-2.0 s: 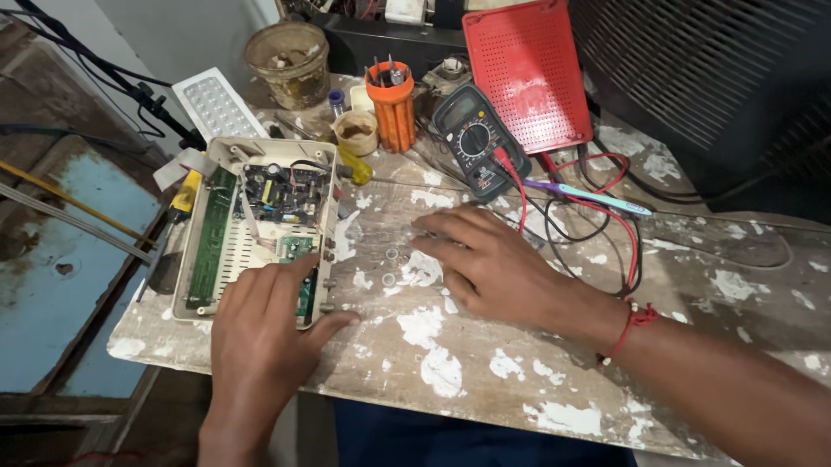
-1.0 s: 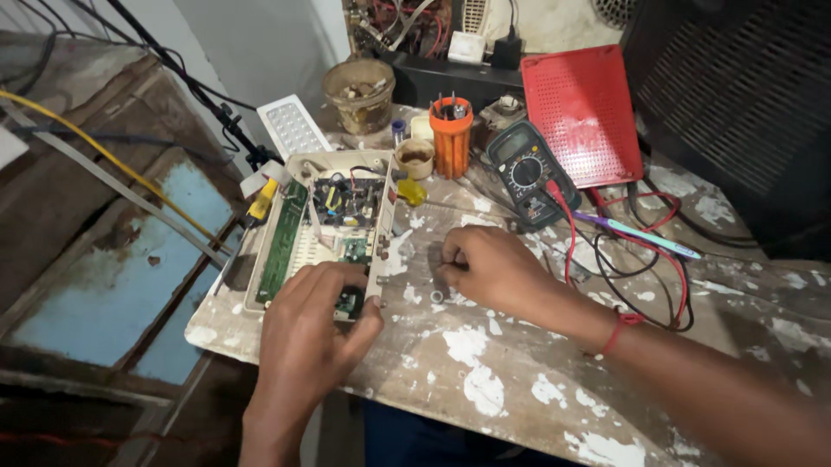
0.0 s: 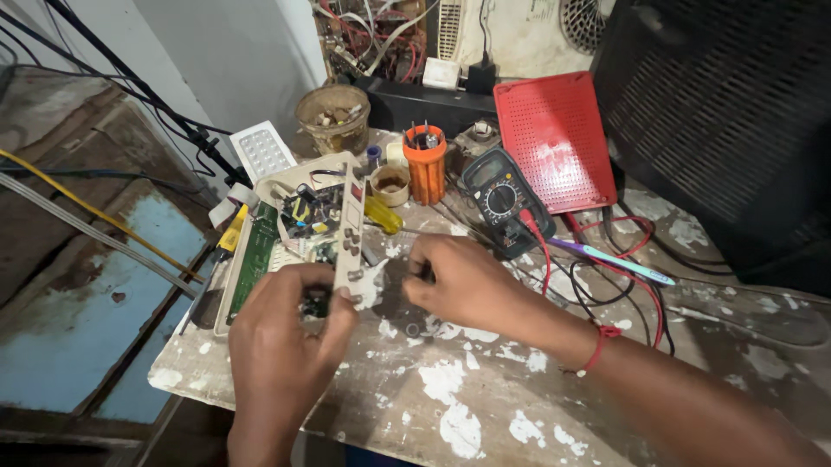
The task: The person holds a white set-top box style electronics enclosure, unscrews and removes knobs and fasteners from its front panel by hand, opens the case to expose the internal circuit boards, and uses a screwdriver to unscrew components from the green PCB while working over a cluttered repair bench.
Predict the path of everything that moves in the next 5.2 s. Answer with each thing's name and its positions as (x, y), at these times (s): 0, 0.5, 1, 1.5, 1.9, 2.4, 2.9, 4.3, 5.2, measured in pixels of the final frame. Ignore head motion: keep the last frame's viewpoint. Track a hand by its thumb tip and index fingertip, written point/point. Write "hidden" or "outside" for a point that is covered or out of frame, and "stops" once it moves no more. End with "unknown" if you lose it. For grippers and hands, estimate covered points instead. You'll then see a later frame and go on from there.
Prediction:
white set-top box enclosure: (299, 236) (326, 202) (394, 157) (409, 117) (387, 119) (378, 131) (382, 128) (363, 151) (313, 148)
orange screwdriver bit holder: (425, 165) (425, 165) (425, 165) (425, 165) (425, 165) (425, 165) (425, 165) (425, 165) (327, 335)
thin metal washer: hidden hidden hidden (453, 165) (429, 162) (373, 183) (364, 187) hidden hidden
left hand: (341, 292)/(326, 284) (306, 255)/(293, 251) (353, 189)/(345, 189) (367, 139)/(365, 147) (320, 137)/(340, 147) (324, 149)/(340, 153) (341, 165)/(343, 162) (292, 165)/(307, 151) (260, 168)/(270, 151)
right hand: (407, 286)/(421, 276) (395, 270)/(406, 262) (442, 214)/(432, 187) (447, 181)/(441, 155) (428, 182)/(427, 148) (378, 207)/(372, 172) (371, 205)/(365, 172) (413, 177)/(411, 161) (309, 381)/(338, 322)

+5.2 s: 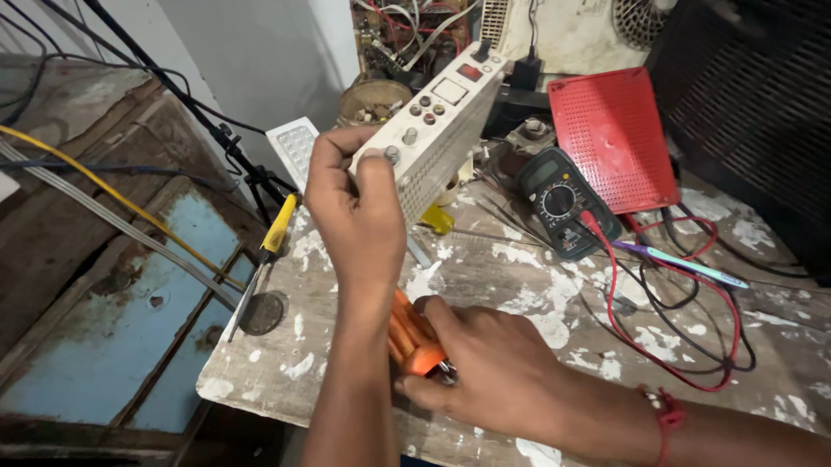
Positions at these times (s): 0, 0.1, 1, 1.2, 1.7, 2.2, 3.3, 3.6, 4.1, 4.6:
white set-top box enclosure: (428, 136) (426, 130) (359, 98) (330, 93) (325, 82) (321, 85) (405, 89) (436, 99) (482, 111) (505, 129)
orange screwdriver bit holder: (414, 337) (412, 333) (512, 102) (461, 78) (429, 85) (425, 81) (443, 102) stops
small metal nut: hidden hidden hidden hidden hidden hidden hidden (500, 296) (504, 298) (526, 254)
left hand: (371, 158)/(380, 140) (367, 155)/(377, 139) (318, 163)/(313, 143) (304, 159)/(293, 138) (295, 156)/(284, 133) (272, 161)/(275, 138) (378, 150)/(366, 128) (405, 156)/(395, 138) (445, 157)/(440, 137) (454, 161)/(456, 147)
right hand: (414, 388)/(434, 325) (418, 378)/(438, 322) (529, 96)/(540, 39) (475, 77)/(483, 17) (420, 79)/(438, 31) (415, 75)/(439, 27) (464, 117)/(486, 56) (509, 245)/(501, 227) (507, 308)/(507, 294) (533, 239)/(536, 229)

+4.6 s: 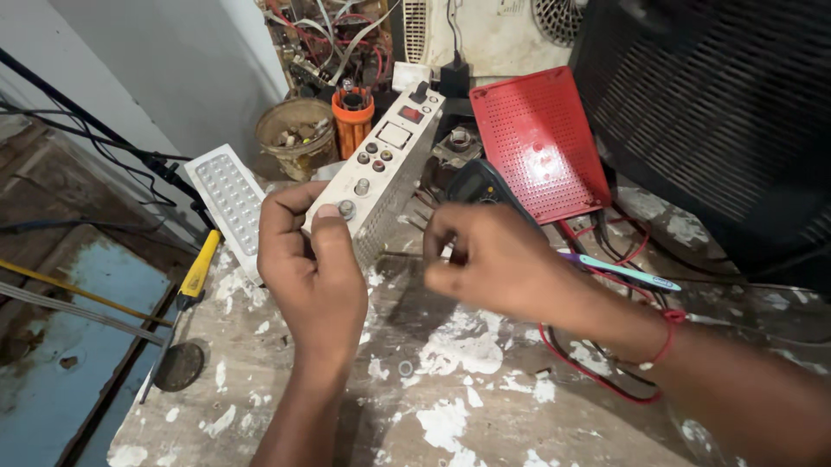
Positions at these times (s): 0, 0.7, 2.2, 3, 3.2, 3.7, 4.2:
white set-top box enclosure: (380, 169) (424, 184) stops
small metal nut: (425, 297) (440, 213) (406, 224) stops
left hand: (325, 210)/(329, 193) (377, 220)/(376, 201) (391, 229)/(386, 209) (397, 248)/(388, 204) stops
right hand: (434, 278)/(440, 265) (445, 220)/(439, 206) (425, 237)/(419, 210) (418, 240)/(409, 217) (425, 233)/(411, 215) (423, 234)/(417, 206) (425, 237)/(404, 212)

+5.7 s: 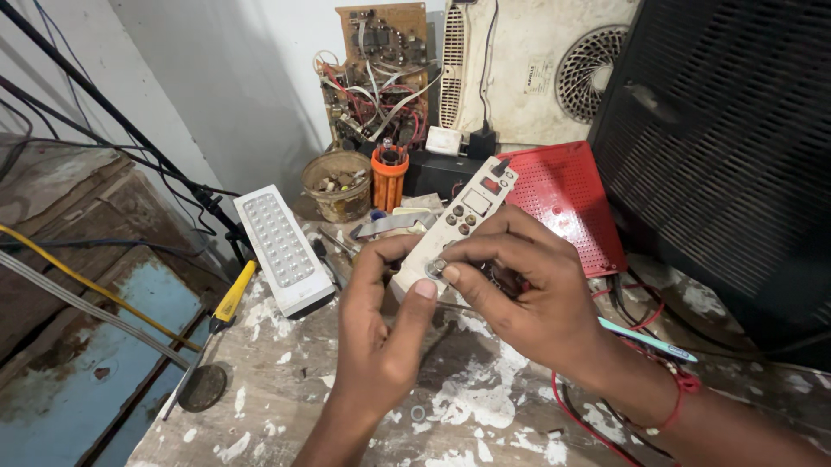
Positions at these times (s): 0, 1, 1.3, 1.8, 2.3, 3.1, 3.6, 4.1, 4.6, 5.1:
white set-top box enclosure: (457, 226) (463, 225) (464, 227) (464, 226) (463, 224) (465, 224) (468, 225) (470, 225) (471, 230) (436, 222)
small metal nut: (438, 269) (442, 270) (444, 271) (443, 268) (444, 266) (446, 266) (445, 267) (450, 268) (430, 262) (412, 256)
left hand: (428, 284)/(422, 245) (435, 286)/(427, 243) (438, 287)/(432, 248) (435, 286)/(427, 246) (436, 284)/(430, 246) (436, 281)/(429, 246) (440, 282)/(432, 244) (442, 285)/(436, 247) (447, 283)/(443, 246) (402, 269)/(401, 240)
right hand: (453, 276)/(449, 256) (450, 274)/(445, 254) (451, 278)/(455, 260) (457, 273)/(450, 251) (458, 280)/(458, 250) (463, 277)/(458, 253) (459, 281)/(456, 261) (456, 275)/(456, 252) (453, 280)/(460, 261) (475, 264)/(490, 276)

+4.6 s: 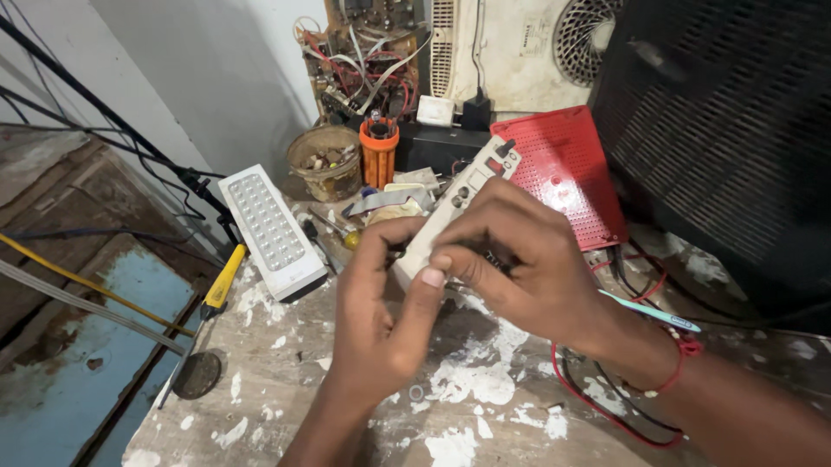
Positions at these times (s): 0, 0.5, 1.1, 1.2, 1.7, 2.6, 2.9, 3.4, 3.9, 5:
white set-top box enclosure: (458, 208) (421, 200) (384, 214) (387, 214) (402, 218) (374, 216) (354, 200) (364, 201) (368, 200) (399, 223)
small metal nut: (416, 244) (396, 238) (354, 236) (355, 238) (358, 241) (330, 254) (322, 262) (332, 263) (326, 259) (363, 259)
thin metal washer: (415, 392) (415, 392) (402, 386) (404, 387) (405, 355) (407, 274) (355, 238) (337, 243) (333, 242) (379, 246)
left hand: (434, 266)/(428, 226) (386, 253)/(385, 221) (339, 248)/(342, 219) (341, 250)/(343, 219) (341, 254)/(348, 223) (315, 270)/(316, 229) (310, 276)/(308, 234) (318, 277)/(315, 233) (312, 273)/(313, 233) (347, 268)/(354, 239)
right hand: (439, 263)/(447, 242) (464, 243)/(481, 255) (412, 389)/(398, 369) (414, 388)/(405, 370) (409, 365)/(418, 344) (425, 292)/(415, 264) (377, 259)/(370, 216) (354, 261)/(349, 223) (357, 259)/(345, 221) (436, 406)/(433, 384)

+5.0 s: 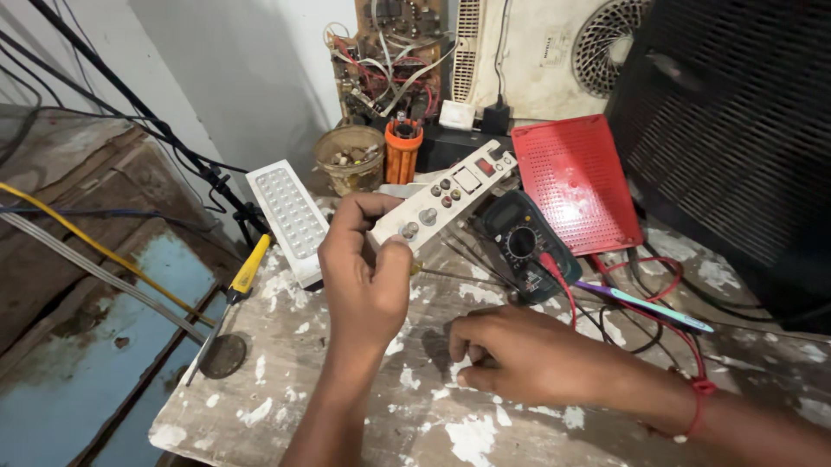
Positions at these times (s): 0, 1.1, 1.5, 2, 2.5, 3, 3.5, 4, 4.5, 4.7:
white set-top box enclosure: (444, 198) (461, 210) (475, 218) (476, 223) (461, 216) (454, 213) (439, 214) (441, 213) (447, 209) (447, 209)
small metal nut: (409, 231) (422, 238) (428, 244) (429, 251) hidden hidden hidden (392, 234) (399, 230) (401, 231)
thin metal washer: (428, 217) (442, 226) (450, 233) (452, 239) (435, 227) (425, 227) (413, 223) (417, 223) hidden hidden
small metal nut: (458, 372) hidden hidden hidden hidden hidden (433, 210) (432, 208) (421, 216) (421, 217)
left hand: (394, 239)/(401, 212) (403, 248)/(414, 218) (418, 252)/(412, 194) (464, 268)/(450, 210) (437, 250)/(431, 200) (425, 252)/(420, 200) (423, 248)/(409, 198) (429, 250)/(390, 194) (424, 248)/(400, 194) (427, 246)/(400, 192)
right hand: (467, 379)/(463, 359) (498, 263)/(479, 202) (501, 259)/(478, 192) (495, 255)/(471, 198) (490, 238)/(482, 225) (469, 243)/(459, 225) (445, 215)/(429, 198) (440, 221)/(429, 200) (430, 226)/(420, 211) (428, 229)/(416, 211)

